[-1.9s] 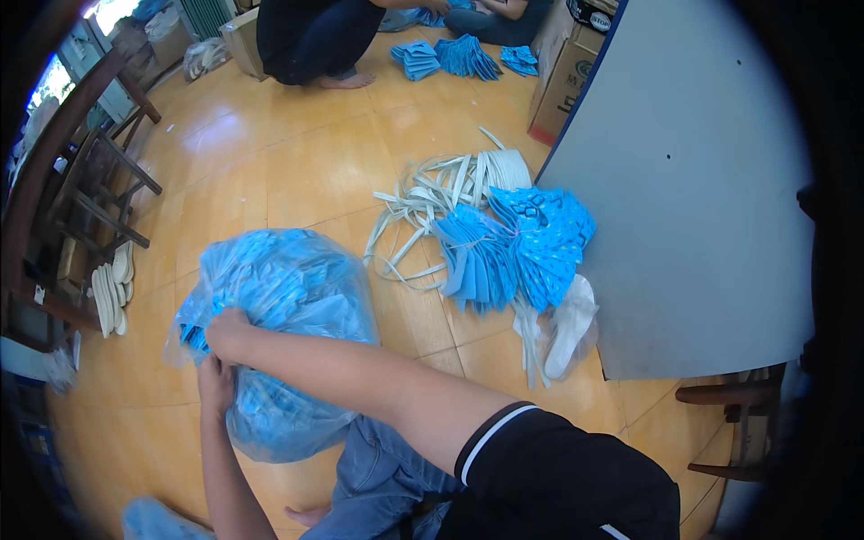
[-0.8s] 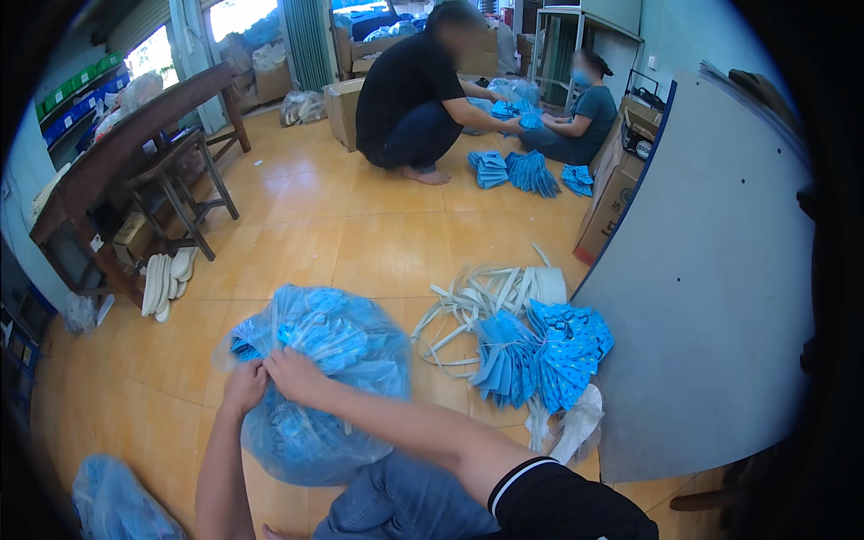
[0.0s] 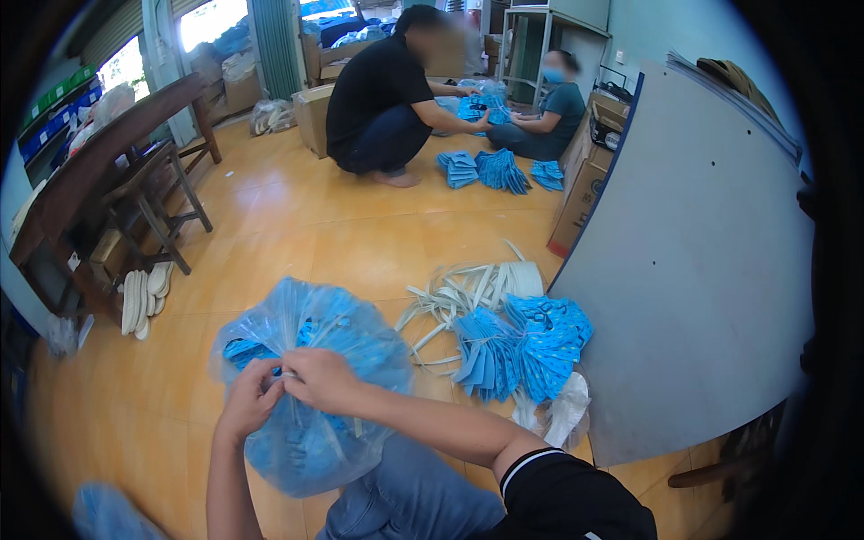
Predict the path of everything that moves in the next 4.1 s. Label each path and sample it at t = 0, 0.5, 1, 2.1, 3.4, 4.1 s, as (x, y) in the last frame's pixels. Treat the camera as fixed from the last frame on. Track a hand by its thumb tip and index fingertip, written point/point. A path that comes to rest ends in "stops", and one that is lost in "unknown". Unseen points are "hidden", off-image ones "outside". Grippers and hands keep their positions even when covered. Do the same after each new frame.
left hand: (281, 382)/(281, 367) (328, 396)/(331, 376) (295, 387)/(299, 368) (277, 371)/(278, 365) (283, 369)/(286, 364) (276, 363)/(280, 360)
right hand: (286, 375)/(292, 369) (343, 376)/(335, 382) (305, 376)/(305, 365) (290, 378)/(292, 372) (293, 364)/(292, 361) (288, 368)/(289, 359)

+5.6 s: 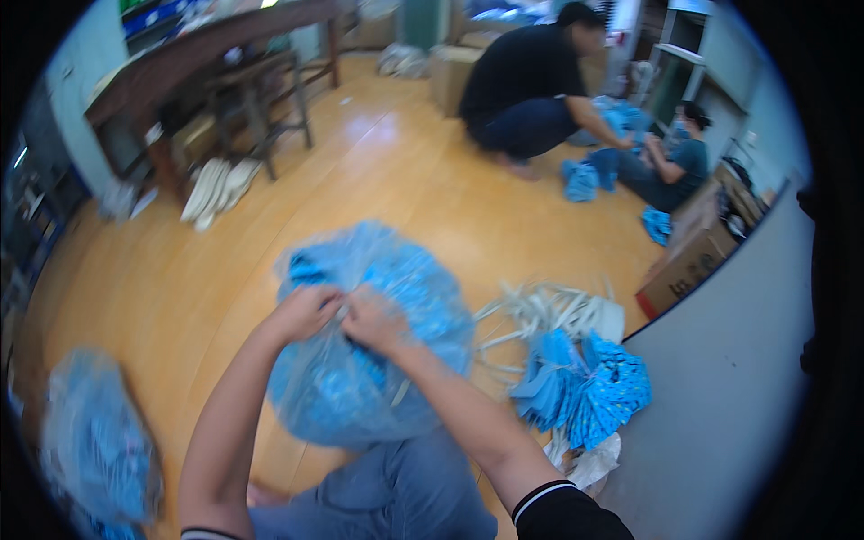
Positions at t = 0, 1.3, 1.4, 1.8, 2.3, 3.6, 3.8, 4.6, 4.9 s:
right hand: (347, 313)/(352, 303) (353, 320)/(355, 307) (353, 322)/(353, 307) (358, 319)/(355, 310) (351, 329)/(356, 318) (361, 305)/(354, 313) (360, 310)/(358, 309) (363, 305)/(350, 315) (357, 313)/(354, 314)

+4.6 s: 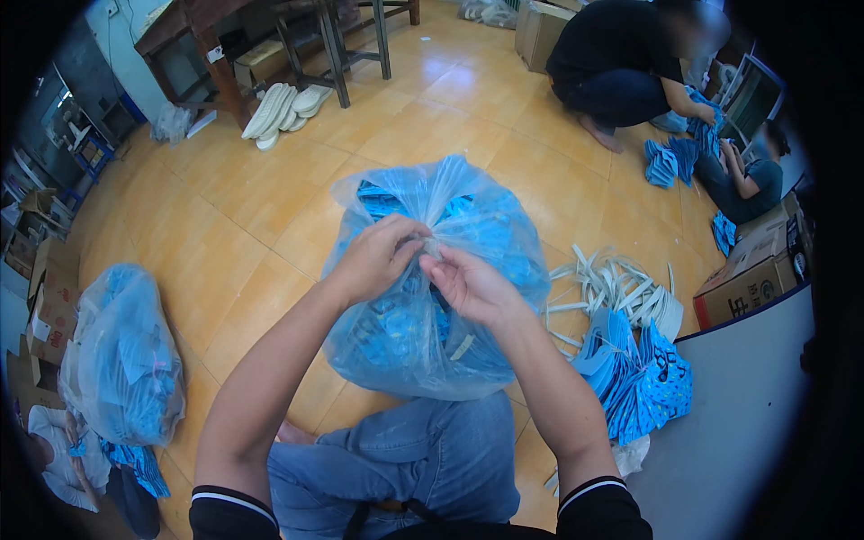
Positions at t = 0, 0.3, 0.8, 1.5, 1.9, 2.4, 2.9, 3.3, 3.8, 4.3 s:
left hand: (416, 246)/(424, 235) (418, 244)/(422, 235) (420, 240)/(423, 236) (420, 240)/(423, 233) (422, 236)/(429, 230) (419, 243)/(424, 232) (414, 245)/(420, 233) (397, 237)/(402, 232) (395, 243)/(400, 236) (396, 251)/(397, 245)
right hand: (442, 243)/(424, 252) (433, 250)/(429, 251) (431, 254)/(430, 250) (434, 256)/(436, 243) (435, 247)/(434, 237) (436, 249)/(436, 238) (430, 252)/(427, 231) (425, 248)/(417, 229) (413, 254)/(420, 242) (412, 273)/(417, 250)

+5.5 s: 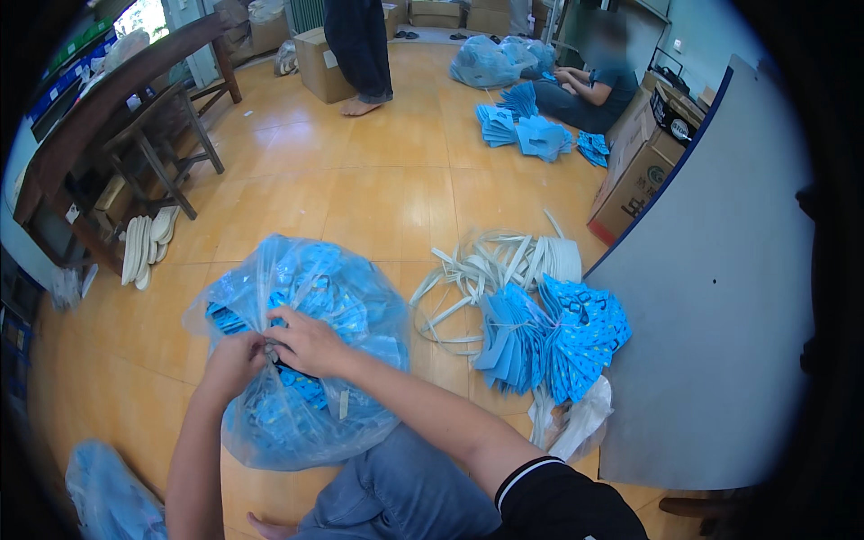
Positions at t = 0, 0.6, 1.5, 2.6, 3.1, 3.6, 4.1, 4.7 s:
left hand: (262, 353)/(261, 347) (265, 354)/(262, 346) (271, 345)/(267, 343) (274, 337)/(275, 323) (273, 337)/(271, 326) (273, 342)/(271, 338) (272, 332)/(266, 329) (268, 338)/(272, 328)

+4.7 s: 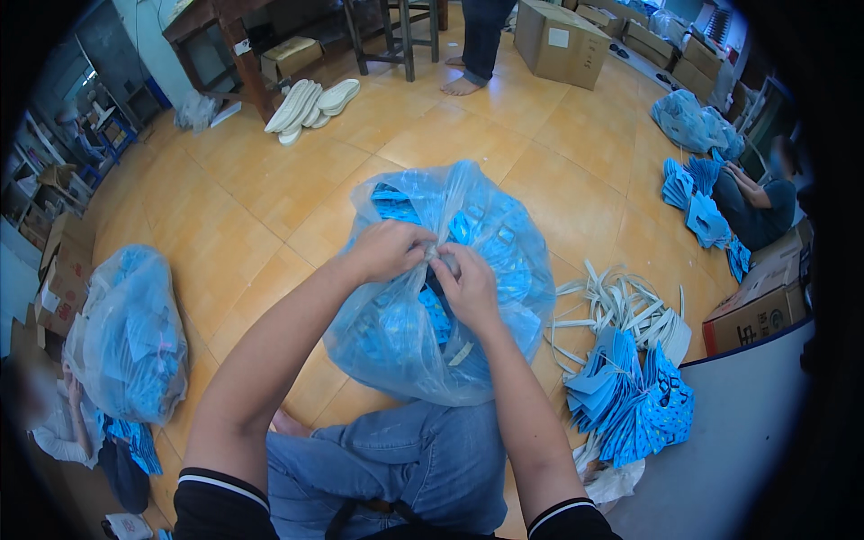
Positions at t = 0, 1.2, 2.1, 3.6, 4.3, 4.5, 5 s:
large clear plastic bag of blue fabric pieces: (440, 283) (461, 285) (463, 282) (425, 280) (459, 241) stops
tied bundle of blue patterned fabric pieces: hidden hidden hidden (464, 204) (270, 305) (262, 418) (270, 471)
left hand: (424, 251)/(430, 244) (407, 243)/(409, 242) (409, 235)/(407, 240) (408, 368)/(349, 351) (217, 344)/(239, 293) (188, 422)/(233, 358) (218, 468)/(244, 401)
right hand: (434, 265)/(441, 253) (422, 271)/(429, 256) (425, 247)/(432, 244) (483, 193)/(497, 152) (405, 401)/(396, 378) (335, 486)/(292, 499) (350, 520)/(302, 532)

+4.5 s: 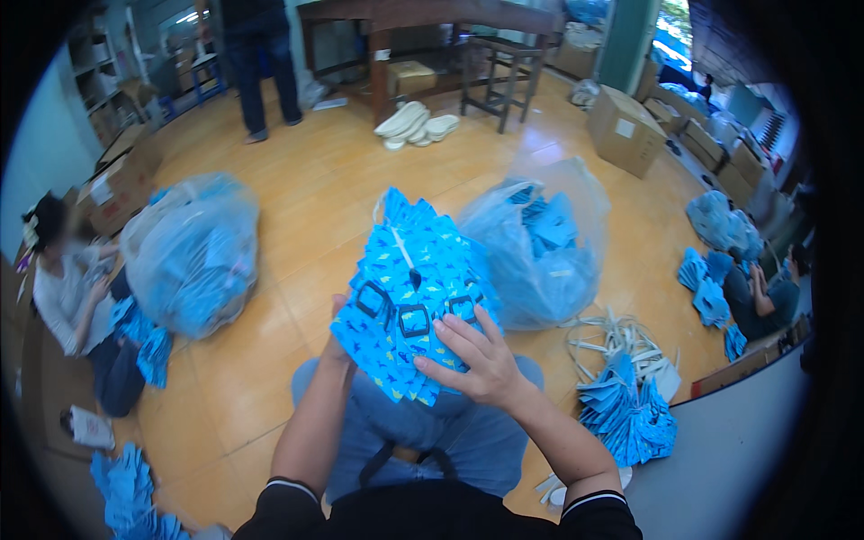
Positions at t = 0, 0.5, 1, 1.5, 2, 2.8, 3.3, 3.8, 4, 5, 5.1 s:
tied bundle of blue patterned fabric pieces: (412, 297) (390, 347) (379, 323) (405, 335) (405, 341) (397, 349) (403, 350) (405, 352) stops
left hand: (329, 290)/(385, 259) (344, 333)/(378, 294) (391, 354)/(346, 312) (401, 363)/(372, 330) (397, 351)/(370, 333) (387, 348)/(359, 331) (396, 353)/(365, 331) (398, 356)/(372, 338) stops
right hand: (444, 368)/(414, 365) (431, 416)/(396, 410) (425, 369)/(438, 328) (410, 363)/(412, 345) (407, 375)/(410, 356) (440, 385)/(444, 366) (484, 343)/(505, 325) (482, 334)/(503, 326) stops

